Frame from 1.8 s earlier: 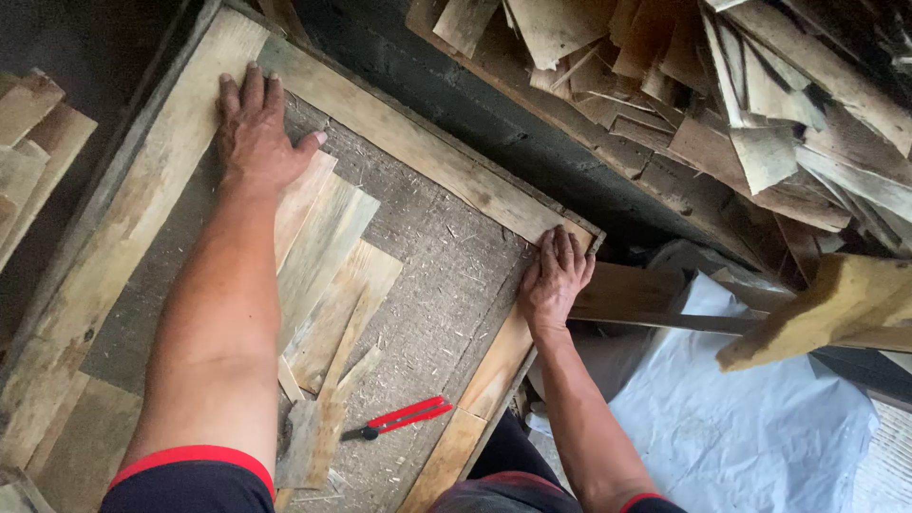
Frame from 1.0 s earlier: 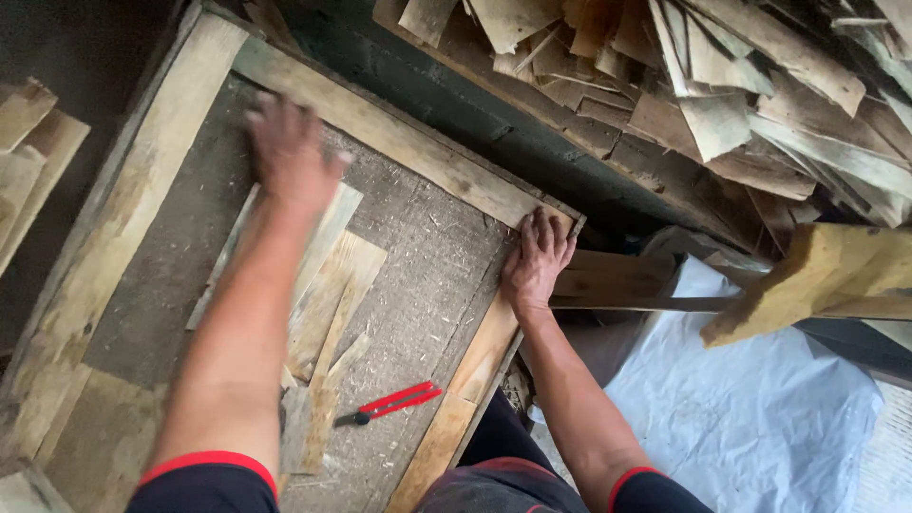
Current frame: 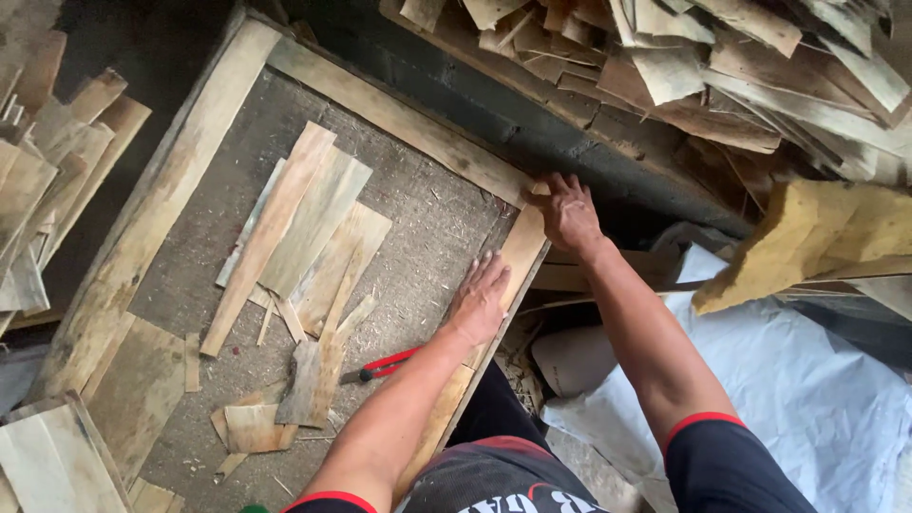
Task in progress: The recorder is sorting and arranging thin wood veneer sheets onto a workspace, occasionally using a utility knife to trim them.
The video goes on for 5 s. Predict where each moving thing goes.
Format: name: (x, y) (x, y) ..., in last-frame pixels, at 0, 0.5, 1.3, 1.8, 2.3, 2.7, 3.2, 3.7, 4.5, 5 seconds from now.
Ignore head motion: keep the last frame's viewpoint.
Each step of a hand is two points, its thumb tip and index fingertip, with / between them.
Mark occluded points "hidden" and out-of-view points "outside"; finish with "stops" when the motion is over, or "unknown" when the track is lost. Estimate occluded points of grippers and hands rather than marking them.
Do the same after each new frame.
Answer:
red utility knife: (388, 365) (388, 365) (364, 382) (366, 377) (506, 251) (540, 218) (535, 187) (539, 183) (546, 180) (542, 187)
orange-tan veneer strip: (519, 256) (507, 270) (504, 277) stops
left hand: (504, 307)/(506, 263) (485, 349)/(480, 311) (403, 422)/(389, 394) (406, 418)/(392, 389) (435, 361)/(426, 332) (488, 279)/(488, 244) (503, 196)/(518, 174) (512, 216)/(521, 172) (507, 239)/(516, 165) (507, 237)/(516, 166)
right hand: (547, 208)/(520, 193) (547, 209)/(515, 198) (389, 380)/(394, 366) (398, 376)/(398, 362) (499, 275)/(503, 265) (529, 243)/(551, 208) (524, 215)/(545, 184) (524, 211)/(548, 181) (545, 196)/(549, 170) (542, 203)/(548, 175)

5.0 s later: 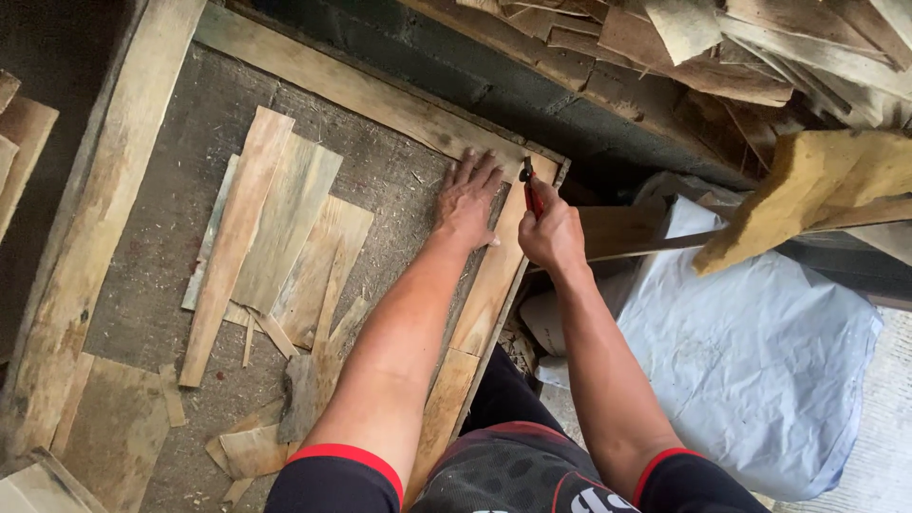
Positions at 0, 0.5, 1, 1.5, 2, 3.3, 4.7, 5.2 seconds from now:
red utility knife: (530, 190) (527, 201) (521, 211) (519, 219) (511, 233) (528, 189) (513, 219) (513, 227)
right hand: (532, 212)/(537, 178) (528, 224)/(533, 188) (523, 235)/(527, 200) (518, 242)/(528, 208) (509, 256)/(519, 220) (521, 219)/(541, 181) (509, 243)/(520, 208) (510, 250)/(525, 218)

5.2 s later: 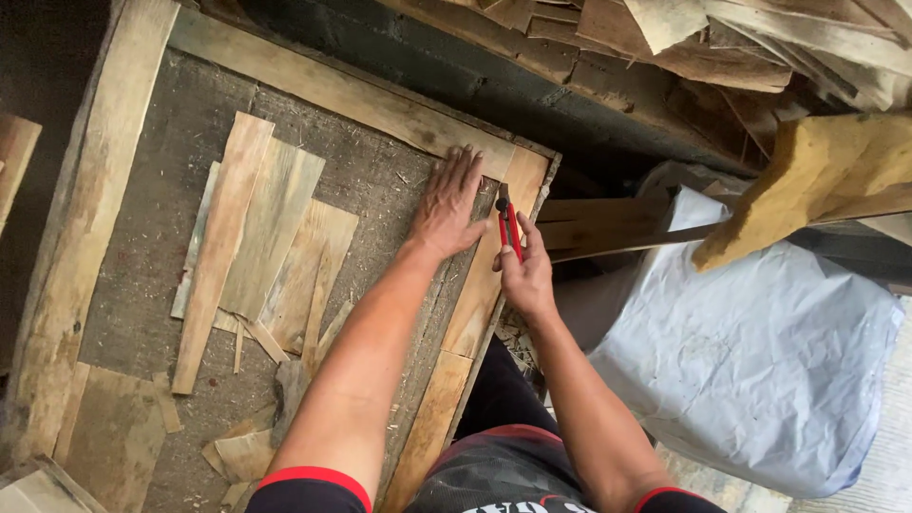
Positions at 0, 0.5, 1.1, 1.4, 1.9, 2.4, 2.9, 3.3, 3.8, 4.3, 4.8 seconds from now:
red utility knife: (507, 224) (509, 221) (529, 210) (525, 196) (515, 202) (537, 201) (534, 198) (518, 208) (374, 336) (381, 353) (381, 353)
long grey-tan veneer strip: (342, 93) (342, 97) (325, 120) (326, 127) (325, 127) (316, 124) (331, 137) stops
orange-tan veneer strip: (486, 264) (486, 264) (486, 264) (486, 264) (486, 264) (486, 264) (486, 264) (486, 264) (486, 264) (460, 311) (472, 273)
left hand: (485, 234)/(473, 151) (462, 149)/(484, 119) (466, 202)/(462, 173) (493, 193)/(492, 182) (485, 182)/(487, 174) (496, 166)/(492, 143) (490, 168)/(490, 154) (437, 224)/(428, 212) (418, 422)/(399, 400) (430, 460)/(416, 425) (431, 459)/(419, 424)
right hand: (504, 248)/(520, 214) (513, 248)/(520, 215) (530, 241)/(544, 205) (528, 224)/(540, 191) (522, 219)/(522, 190) (529, 223)/(555, 188) (523, 229)/(550, 195) (510, 237)/(529, 204) (400, 345)/(398, 332) (467, 232)/(462, 223) (509, 164)/(523, 152)

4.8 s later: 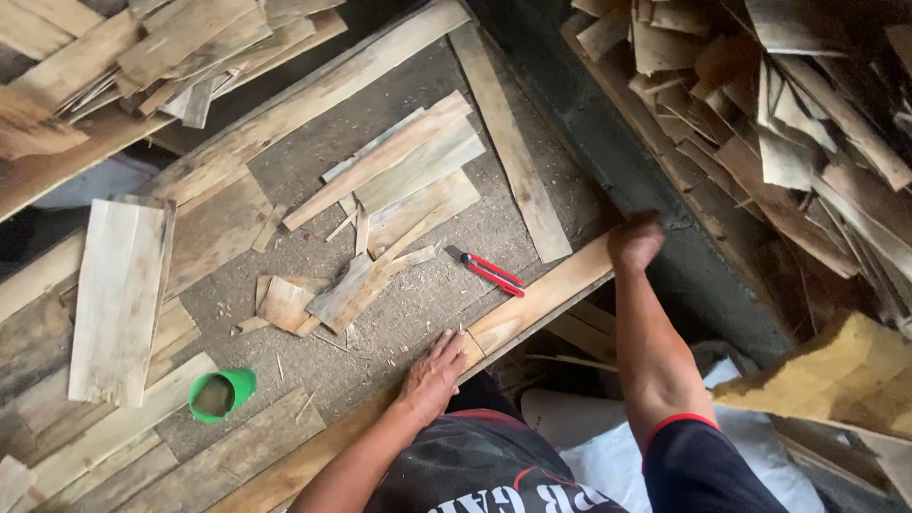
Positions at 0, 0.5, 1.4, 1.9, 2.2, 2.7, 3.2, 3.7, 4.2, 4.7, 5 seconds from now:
long grey-tan veneer strip: (507, 143) (507, 143) (507, 143) (507, 143) (507, 143) (507, 143) (500, 135) (509, 131) (526, 124) (519, 127) (516, 123)
left hand: (453, 391)/(464, 353) (460, 373)/(464, 357) (467, 363)/(477, 335) (474, 360)/(470, 317) (474, 356)/(472, 317) (466, 350)/(484, 335) (466, 353)/(485, 338) (466, 353)/(487, 340) (470, 354)/(488, 340) stops
right hand: (626, 225)/(643, 220) (642, 210)/(641, 200) (612, 246)/(598, 232) (605, 243)/(602, 231) (606, 241)/(602, 229) (599, 249)/(594, 228) (530, 242)/(542, 209) (551, 228)/(567, 196) (574, 212)/(586, 188) (569, 216)/(586, 186) (576, 212)/(580, 189)

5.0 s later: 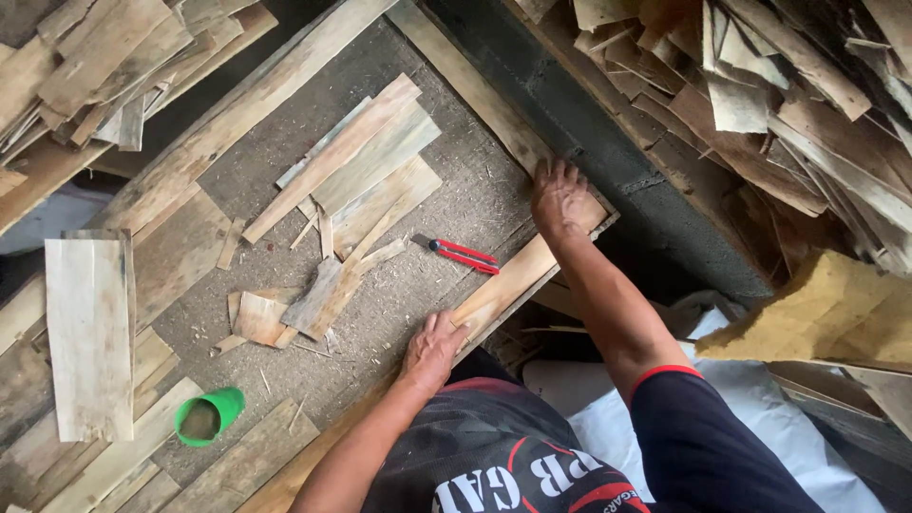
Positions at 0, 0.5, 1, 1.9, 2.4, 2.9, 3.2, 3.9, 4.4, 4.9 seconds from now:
long grey-tan veneer strip: (476, 97) (477, 97) (479, 94) (482, 95) (491, 104) (488, 101) (492, 104) (496, 113) (493, 101) (501, 98)
left hand: (454, 340)/(469, 325) (451, 342)/(468, 325) (453, 341)/(467, 323) (453, 341)/(467, 326) (453, 343)/(468, 327) (451, 345)/(467, 326) (451, 344)/(465, 327) (462, 306)/(461, 284) (418, 108)/(397, 61) (409, 62)/(382, 14)
right hand: (543, 184)/(545, 161) (546, 185)/(540, 147) (537, 180)/(527, 143) (538, 178)/(537, 153) (528, 163)/(506, 124) (512, 158)/(497, 125) (505, 157)/(495, 125) (503, 162)/(497, 134) (512, 161)/(501, 127) (515, 156)/(502, 122)

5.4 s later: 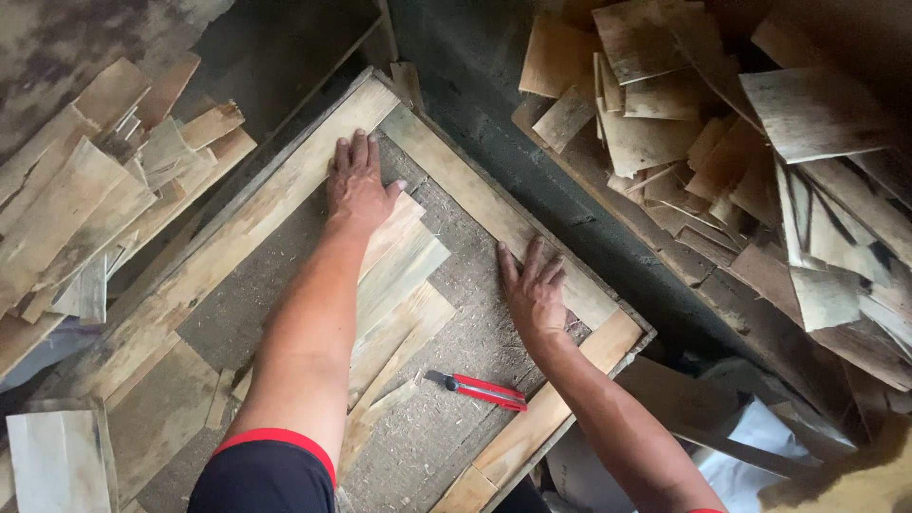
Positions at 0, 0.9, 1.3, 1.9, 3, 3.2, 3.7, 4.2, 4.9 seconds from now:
small grey veneer scrap: (319, 456) (319, 456) (319, 456) (319, 456) (319, 456) (319, 456) (319, 456) (319, 456) (312, 480)
left hand: (402, 183)/(371, 130) (399, 194)/(351, 135) (382, 370)/(333, 331) outside outside outside outside outside outside
right hand: (520, 276)/(504, 243) (516, 275)/(513, 244) (514, 278)/(511, 245) (533, 267)/(542, 247) (466, 456)/(457, 425) (444, 495)/(421, 466) outside outside (338, 490)/(300, 464)

